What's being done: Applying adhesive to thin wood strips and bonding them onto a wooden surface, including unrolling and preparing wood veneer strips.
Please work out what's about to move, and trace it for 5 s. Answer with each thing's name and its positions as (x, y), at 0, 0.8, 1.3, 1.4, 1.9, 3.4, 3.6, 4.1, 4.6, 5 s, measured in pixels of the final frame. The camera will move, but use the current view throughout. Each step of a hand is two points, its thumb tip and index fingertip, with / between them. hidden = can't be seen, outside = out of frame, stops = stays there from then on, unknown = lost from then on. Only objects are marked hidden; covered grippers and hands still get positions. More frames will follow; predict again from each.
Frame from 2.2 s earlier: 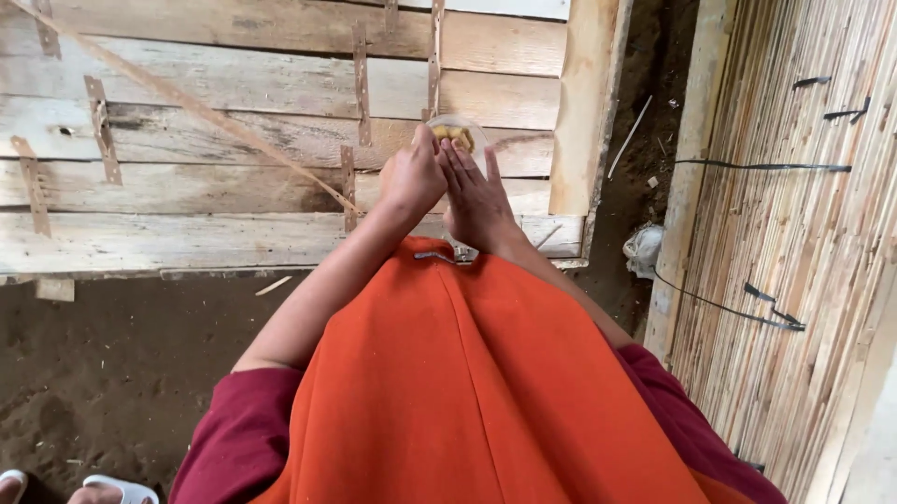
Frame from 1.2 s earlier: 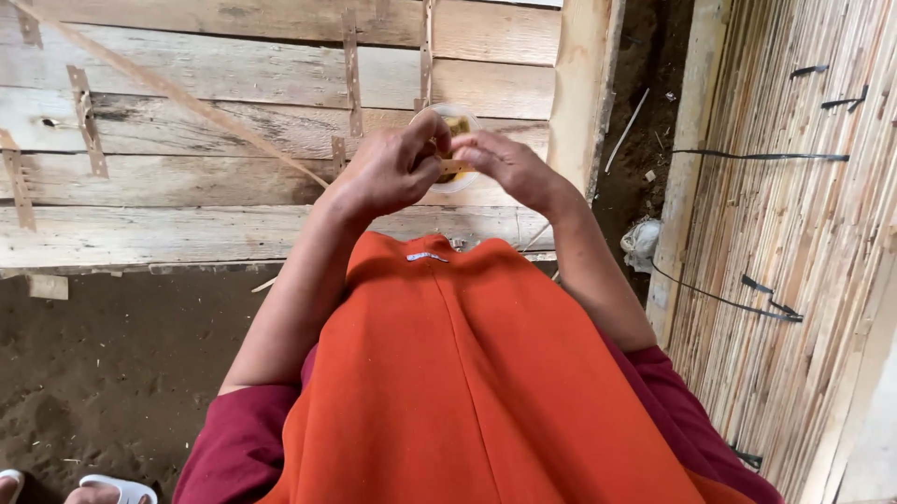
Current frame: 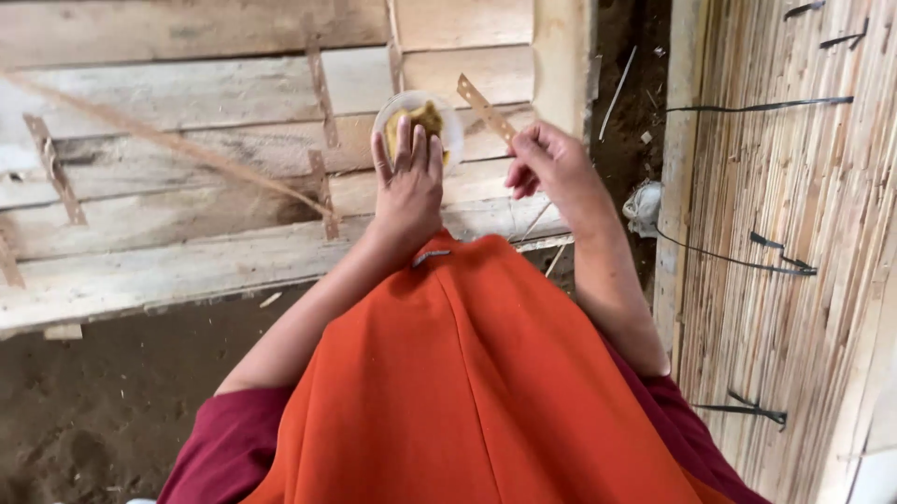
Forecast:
short perforated brown tape strip: (486, 111) (603, 175) (594, 183) (588, 185) (571, 197) (587, 192) (598, 193) (593, 193) (574, 195) (573, 197)
left hand: (432, 194)/(439, 133) (589, 184)/(589, 161) (552, 219)/(548, 213) (552, 223)/(546, 220) (551, 218)/(567, 184) (564, 228)/(571, 204) (571, 203)/(574, 189) (591, 182)/(585, 181) (527, 196)/(584, 181) (545, 198)/(574, 190)
right hand: (515, 135)/(512, 151) (595, 193)/(588, 196) (590, 195)/(579, 204) (586, 196)/(577, 208) (568, 199)/(560, 210) (600, 204)/(590, 197) (604, 208)/(602, 179) (596, 209)/(586, 212) (569, 193)/(554, 197) (562, 196)/(550, 202)

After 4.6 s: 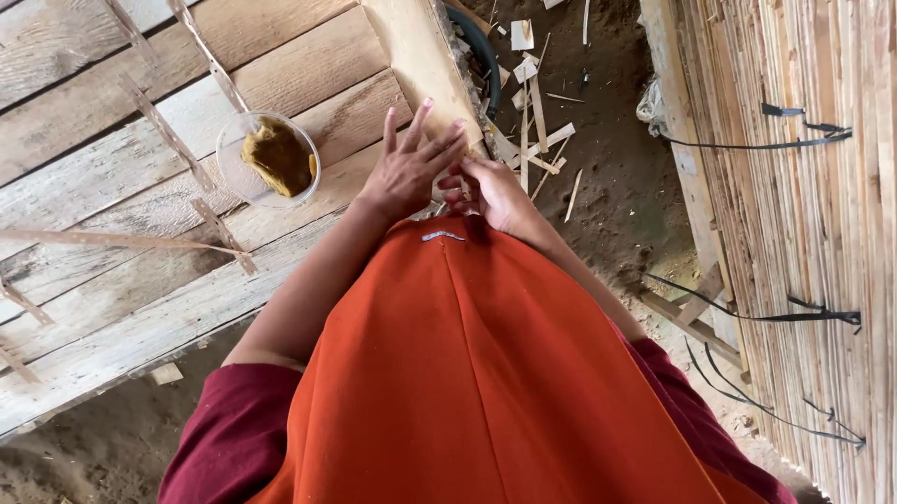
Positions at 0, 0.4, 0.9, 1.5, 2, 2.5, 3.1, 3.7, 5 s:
short perforated brown tape strip: (467, 157) (470, 159) (473, 162) (477, 165) (528, 143) (554, 125) (389, 2) outside outside
left hand: (420, 175)/(470, 139) (438, 171)/(473, 149) (443, 183)/(472, 159) (445, 198)/(469, 170) (518, 122)/(544, 77) (543, 112)/(532, 55) (384, 20)/outside outside outside
right hand: (459, 157)/(448, 166) (460, 161)/(452, 172) (459, 173)/(454, 186) (481, 173)/(474, 182) (535, 156)/(526, 143) (586, 127)/(558, 110) outside outside outside

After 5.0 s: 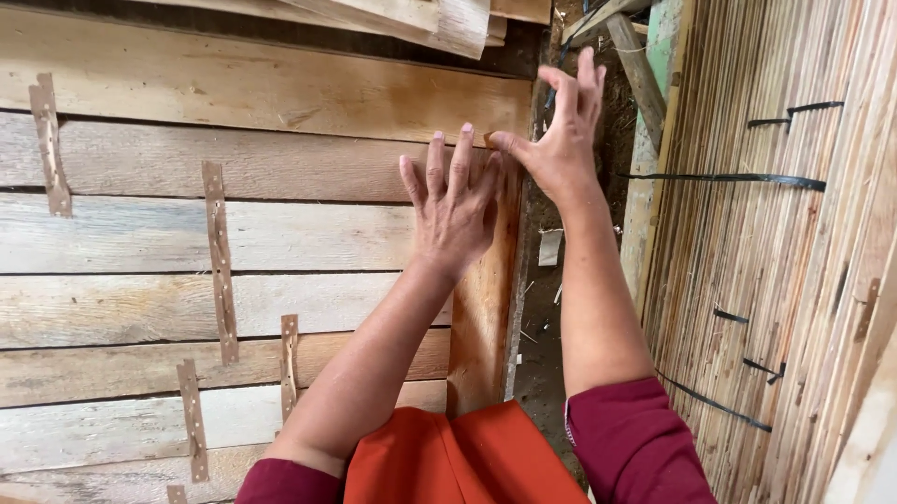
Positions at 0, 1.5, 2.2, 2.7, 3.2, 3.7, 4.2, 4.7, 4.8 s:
long perforated brown tape strip: (19, 503) (19, 503) outside outside outside outside outside outside outside
short perforated brown tape strip: (492, 141) (476, 163) (476, 163) hidden hidden hidden hidden hidden hidden
left hand: (485, 199)/(498, 158) (459, 377)/(463, 340) outside outside outside outside (273, 495)/(272, 501) outside outside
right hand: (487, 132)/(540, 72) (456, 386)/(475, 351) outside outside outside (415, 495)/(430, 470) outside/(262, 495) outside/(271, 483) outside

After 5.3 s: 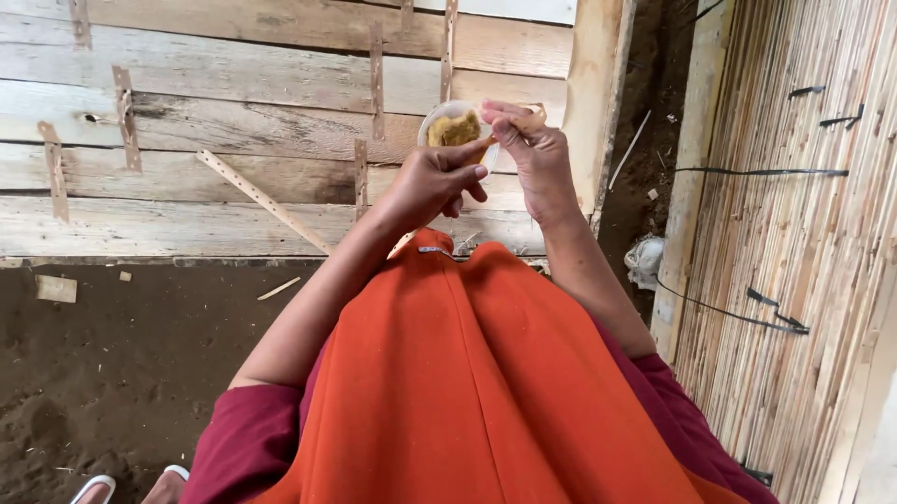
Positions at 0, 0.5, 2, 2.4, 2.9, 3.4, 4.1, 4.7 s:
long perforated brown tape strip: (301, 228) (497, 115) (435, 108) (489, 131) (537, 98) (492, 92) (511, 104) (530, 137)
left hand: (484, 170)/(486, 140) (438, 169)/(441, 186) (413, 125)/(410, 186) (464, 152)/(474, 178) (464, 153)/(470, 167) (435, 157)/(436, 178) (448, 124)/(447, 168) (465, 211)/(483, 215)
right hand: (490, 120)/(483, 113) (617, 25)/(599, 36) (433, 189)/(433, 135) (496, 108)/(450, 106) (473, 153)/(459, 139) (474, 138)/(487, 157) (437, 185)/(439, 138) (515, 190)/(506, 198)

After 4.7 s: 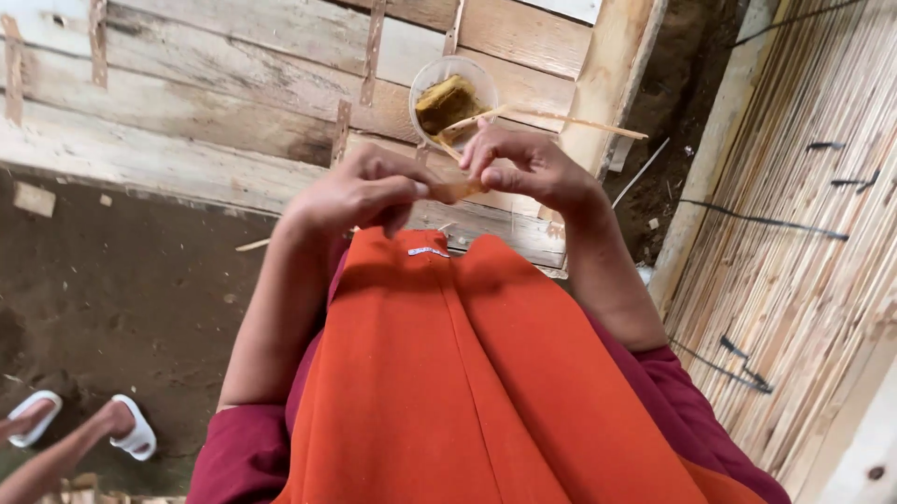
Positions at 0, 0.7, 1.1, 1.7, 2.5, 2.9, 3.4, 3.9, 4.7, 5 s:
clear plastic tub with yellow sponge: (453, 101) (453, 101) (453, 101) (453, 101) (453, 101) (453, 101) (474, 105) (521, 92) stops
long perforated brown tape strip: (491, 115) (410, 197) (433, 294) (499, 233) (542, 239) (552, 199) (508, 176) (541, 141) (553, 165) (552, 169)
left hand: (425, 191)/(446, 200) (444, 240)/(442, 216) (436, 300)/(445, 292) (487, 254)/(469, 291) (636, 172)/(635, 163) (535, 212)/(538, 214) (575, 104)/(549, 87) (608, 56)/(605, 51) (595, 41)/(597, 64) (589, 38)/(592, 61)
right hand: (481, 178)/(474, 187) (416, 237)/(423, 236) (475, 310)/(471, 301) (561, 225)/(561, 227) (642, 193)/(641, 179) (626, 157)/(623, 152) (631, 76)/(630, 71) outside outside outside

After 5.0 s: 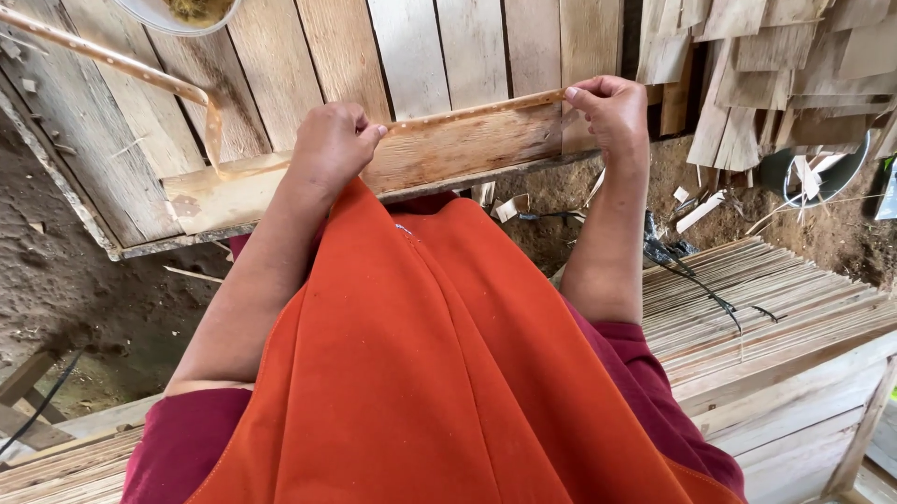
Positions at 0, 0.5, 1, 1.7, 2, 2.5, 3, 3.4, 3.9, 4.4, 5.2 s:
long perforated brown tape strip: (214, 154) (221, 157) (229, 157) (231, 161) (229, 159) (234, 160) (236, 161) (240, 158) (238, 158) (237, 153) (229, 148)
left hand: (385, 126)/(369, 143) (387, 129)/(369, 143) (388, 130)/(370, 144) (384, 130)/(368, 144) (384, 132)/(369, 147) (389, 132)/(367, 149) (388, 134)/(369, 149) (390, 131)/(374, 144) (388, 128)/(376, 142) (390, 123)/(378, 132) (364, 121)/(344, 150)
right hand: (567, 95)/(570, 93) (565, 95)/(573, 94) (563, 94)/(574, 94) (578, 94)/(586, 95) (599, 41)/(603, 50) (605, 19)/(623, 5) (542, 10)/outside (516, 10)/outside (475, 18)/outside (423, 32)/outside (396, 38)/outside

